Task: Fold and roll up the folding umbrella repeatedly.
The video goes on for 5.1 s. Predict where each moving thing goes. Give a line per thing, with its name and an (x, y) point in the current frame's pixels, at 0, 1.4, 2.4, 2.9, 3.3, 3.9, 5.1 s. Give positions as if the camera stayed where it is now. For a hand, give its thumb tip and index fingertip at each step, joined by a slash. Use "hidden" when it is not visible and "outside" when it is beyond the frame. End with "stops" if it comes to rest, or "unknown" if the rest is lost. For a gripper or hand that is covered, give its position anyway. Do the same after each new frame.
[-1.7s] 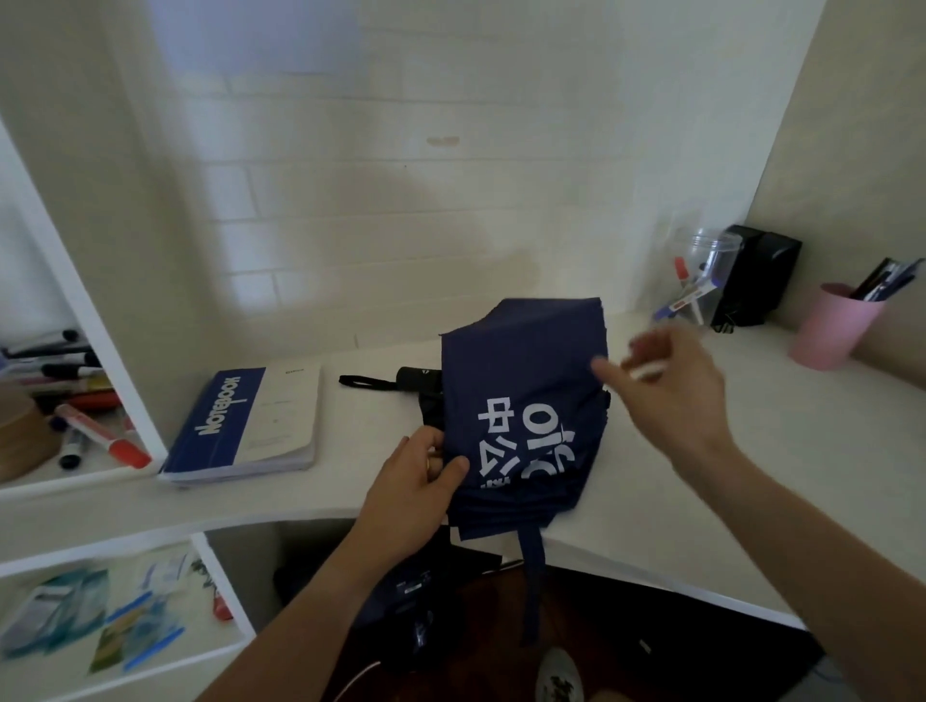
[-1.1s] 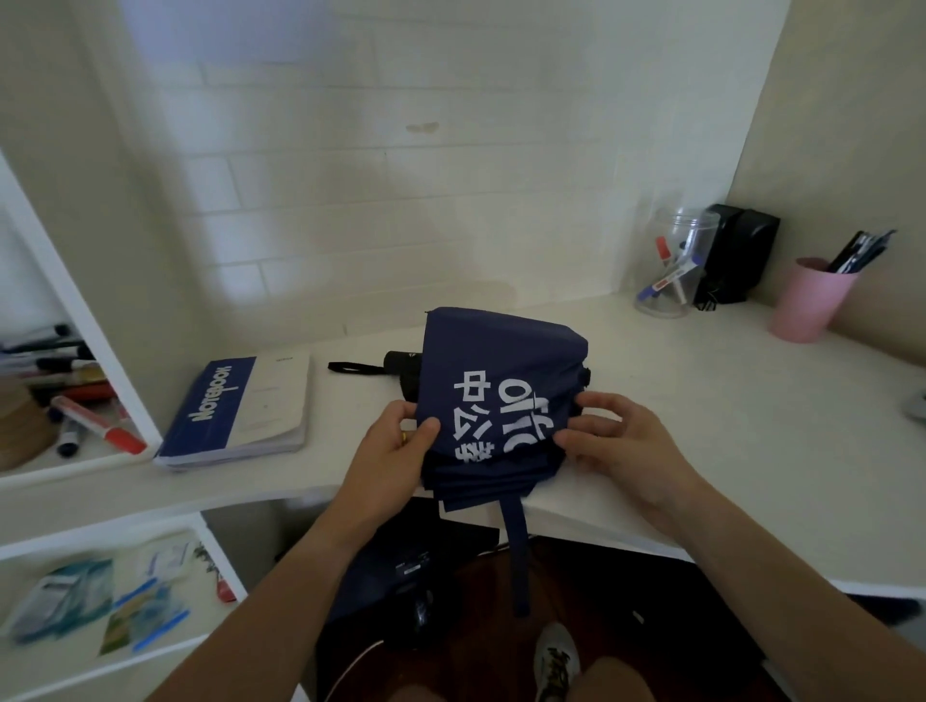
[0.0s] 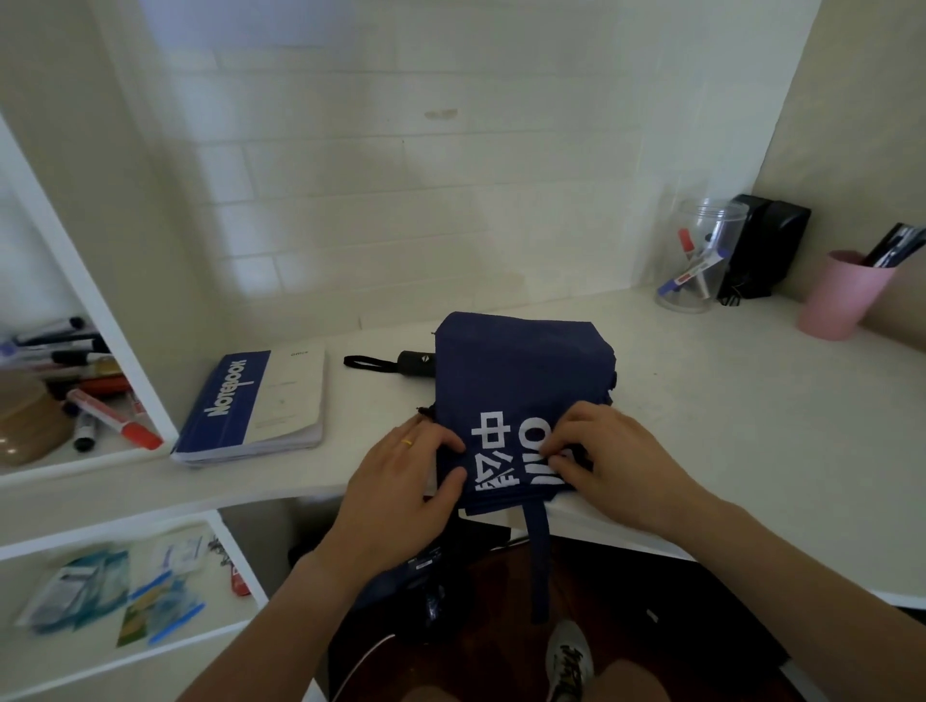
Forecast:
left hand: (465, 467)/(460, 444) (486, 471)/(514, 427) (484, 473)/(489, 468) (481, 429)/(460, 389) (469, 470)/(465, 412) (517, 463)/(499, 389) (505, 463)/(522, 412)
right hand: (548, 450)/(537, 449) (582, 328)/(581, 331) (551, 483)/(539, 477) (551, 489)/(532, 472) (579, 483)/(576, 475) (584, 498)/(577, 496) (555, 442)/(533, 393)

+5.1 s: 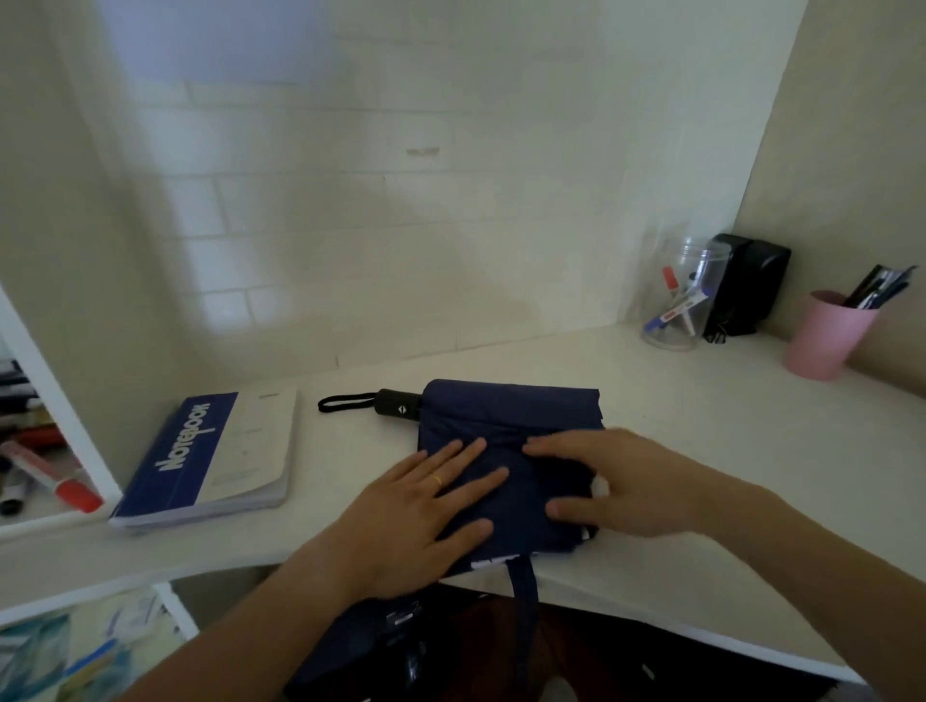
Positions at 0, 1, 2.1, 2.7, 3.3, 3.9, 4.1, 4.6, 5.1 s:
navy folding umbrella: (506, 450) (503, 441) (507, 462) (507, 467) (507, 471) (504, 467) (506, 473) (507, 478) (503, 470)
left hand: (488, 522)/(507, 463) (488, 523)/(498, 461) (435, 497)/(458, 478) (441, 483)/(461, 474) (453, 540)/(490, 470) (455, 530)/(494, 479) (457, 539)/(485, 486) (479, 536)/(504, 477) (478, 535)/(501, 475)
right hand: (542, 499)/(518, 442) (535, 404)/(558, 344) (577, 513)/(601, 446) (581, 521)/(568, 481) (584, 548)/(577, 548) (531, 517)/(503, 459) (554, 551)/(521, 480) (558, 403)/(553, 392) (544, 395)/(534, 387)

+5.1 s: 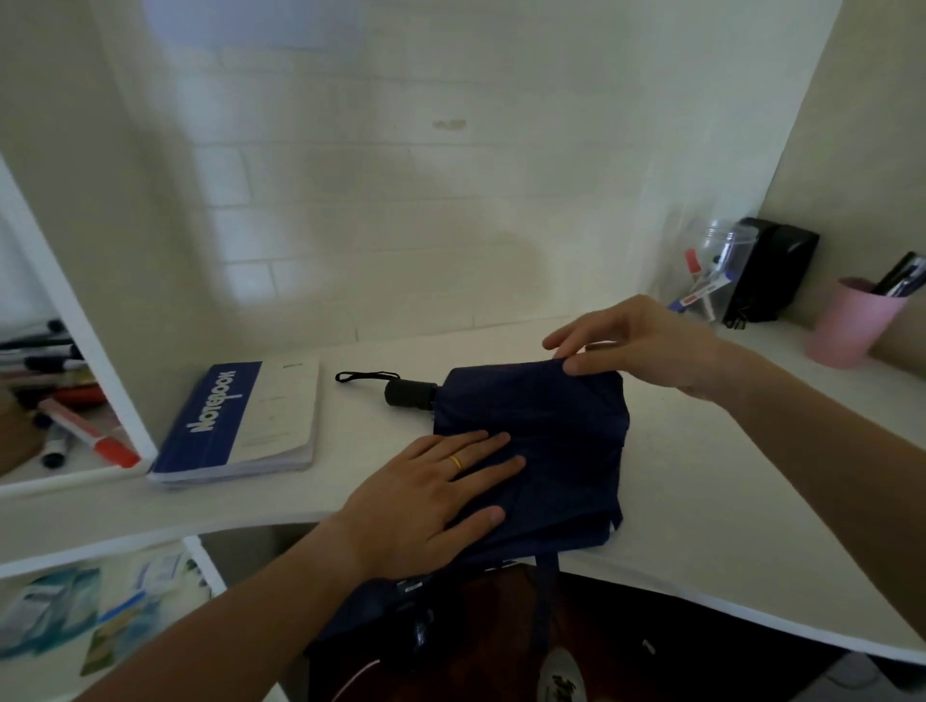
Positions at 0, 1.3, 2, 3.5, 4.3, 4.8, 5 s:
navy folding umbrella: (525, 443) (528, 434) (524, 438) (536, 461) (532, 471) stops
left hand: (500, 505)/(522, 449) (501, 505)/(523, 449) (501, 513)/(527, 462) (463, 379)/(473, 386) (485, 427)/(507, 420) (466, 444)/(467, 474) (463, 486)/(457, 519)
right hand: (568, 372)/(558, 363) (574, 343)/(578, 311) (583, 367)/(579, 351) (636, 376)/(607, 408) (599, 429)/(598, 413) (603, 485)/(597, 443) (598, 475)/(596, 466)

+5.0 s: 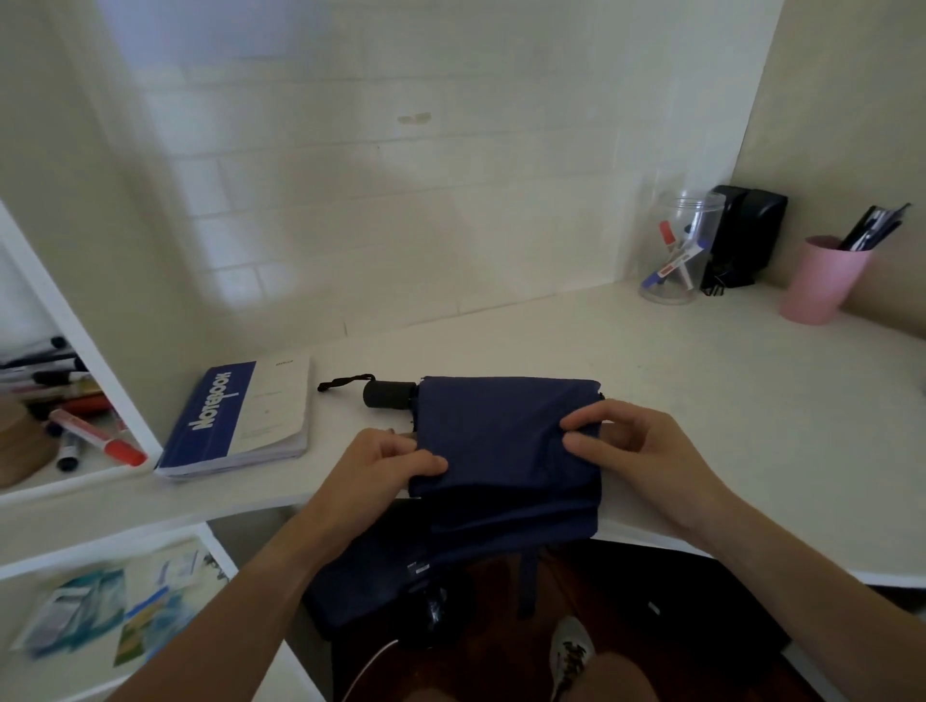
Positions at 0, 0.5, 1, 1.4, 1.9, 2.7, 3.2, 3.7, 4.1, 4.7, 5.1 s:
navy folding umbrella: (503, 444) (505, 452) (499, 453) (505, 445) (505, 446) (520, 440) (540, 445) (552, 442) (568, 433) (576, 437) (602, 468)
left hand: (445, 458)/(440, 489) (451, 522)/(412, 546) (446, 520)/(413, 545) (502, 510)/(523, 443) (464, 524)/(496, 467) (478, 510)/(519, 470) (509, 432)/(512, 403) (520, 435)/(526, 398) (563, 433)/(557, 409) (563, 457)/(559, 424) (582, 483)/(584, 455)
right hand: (567, 438)/(565, 430) (580, 510)/(567, 471) (540, 489)/(522, 461) (540, 496)/(522, 451) (573, 528)/(543, 460) (550, 426)/(540, 396) (569, 425)/(563, 405) (590, 440)/(574, 406) (617, 439)/(598, 404) (695, 568)/(666, 540) (651, 557)/(623, 536)

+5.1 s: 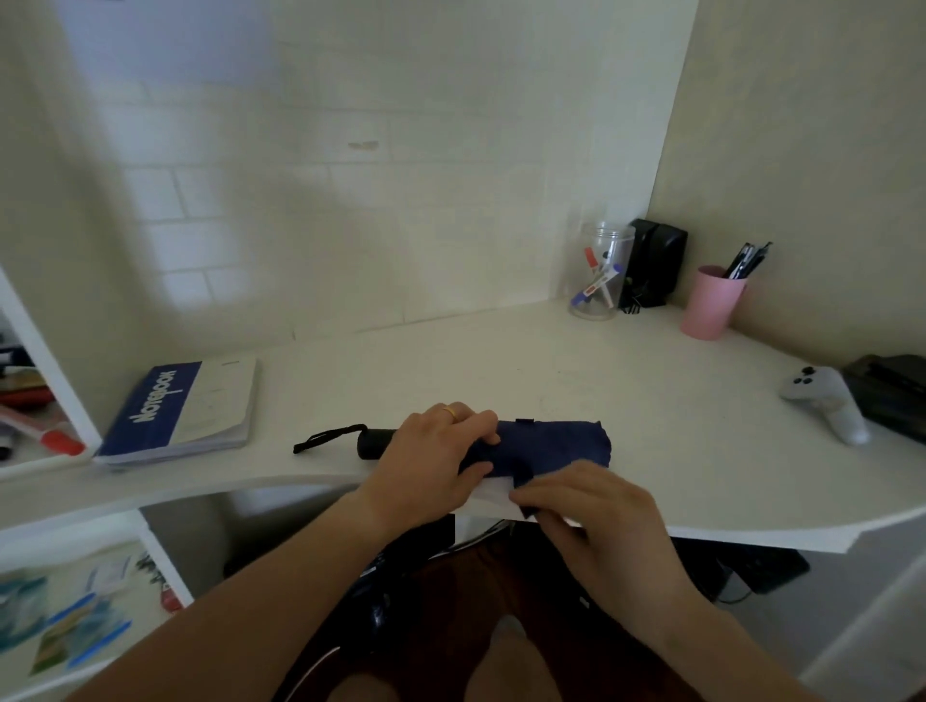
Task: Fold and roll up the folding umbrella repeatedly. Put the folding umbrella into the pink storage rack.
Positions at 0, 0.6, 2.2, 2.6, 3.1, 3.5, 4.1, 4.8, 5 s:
navy folding umbrella: (505, 447) (508, 453) (521, 305) hidden hidden hidden (390, 421) outside outside
left hand: (491, 462)/(493, 439) (495, 470)/(507, 434) (537, 342)/(502, 337) unknown
right hand: (538, 518)/(514, 499) (548, 442)/(542, 434) (533, 336)/(543, 264) unknown

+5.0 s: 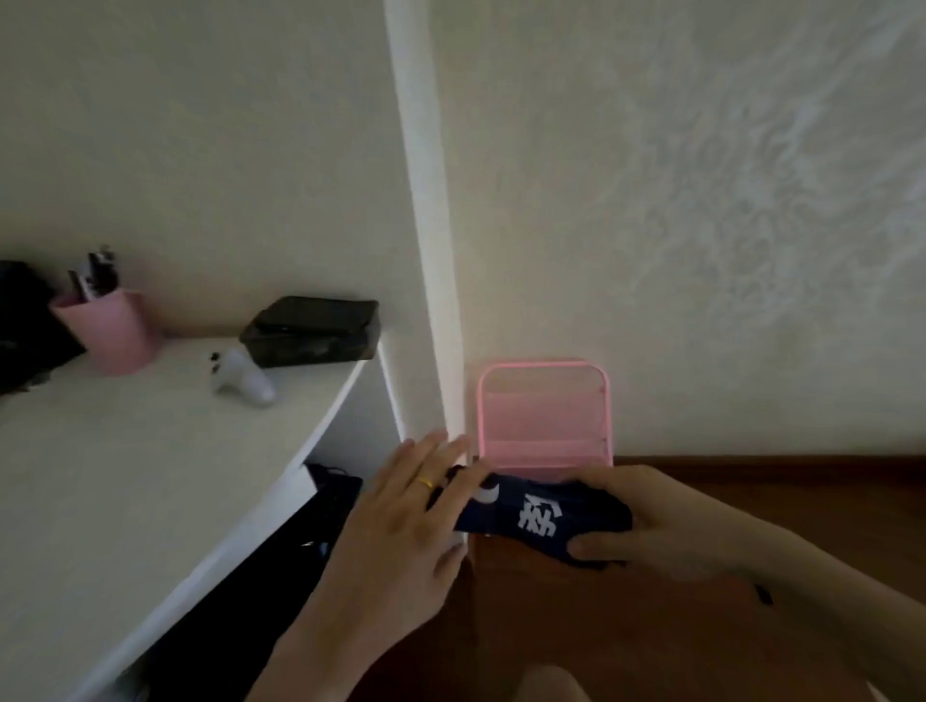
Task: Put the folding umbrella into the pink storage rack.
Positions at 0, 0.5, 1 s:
navy folding umbrella: (532, 512) (563, 443) (542, 432)
left hand: (464, 551)/(484, 462) (531, 449)/(541, 426) (519, 438)/(524, 426)
right hand: (566, 538)/(544, 494) (588, 456)/(581, 434) (563, 434)/(555, 429)

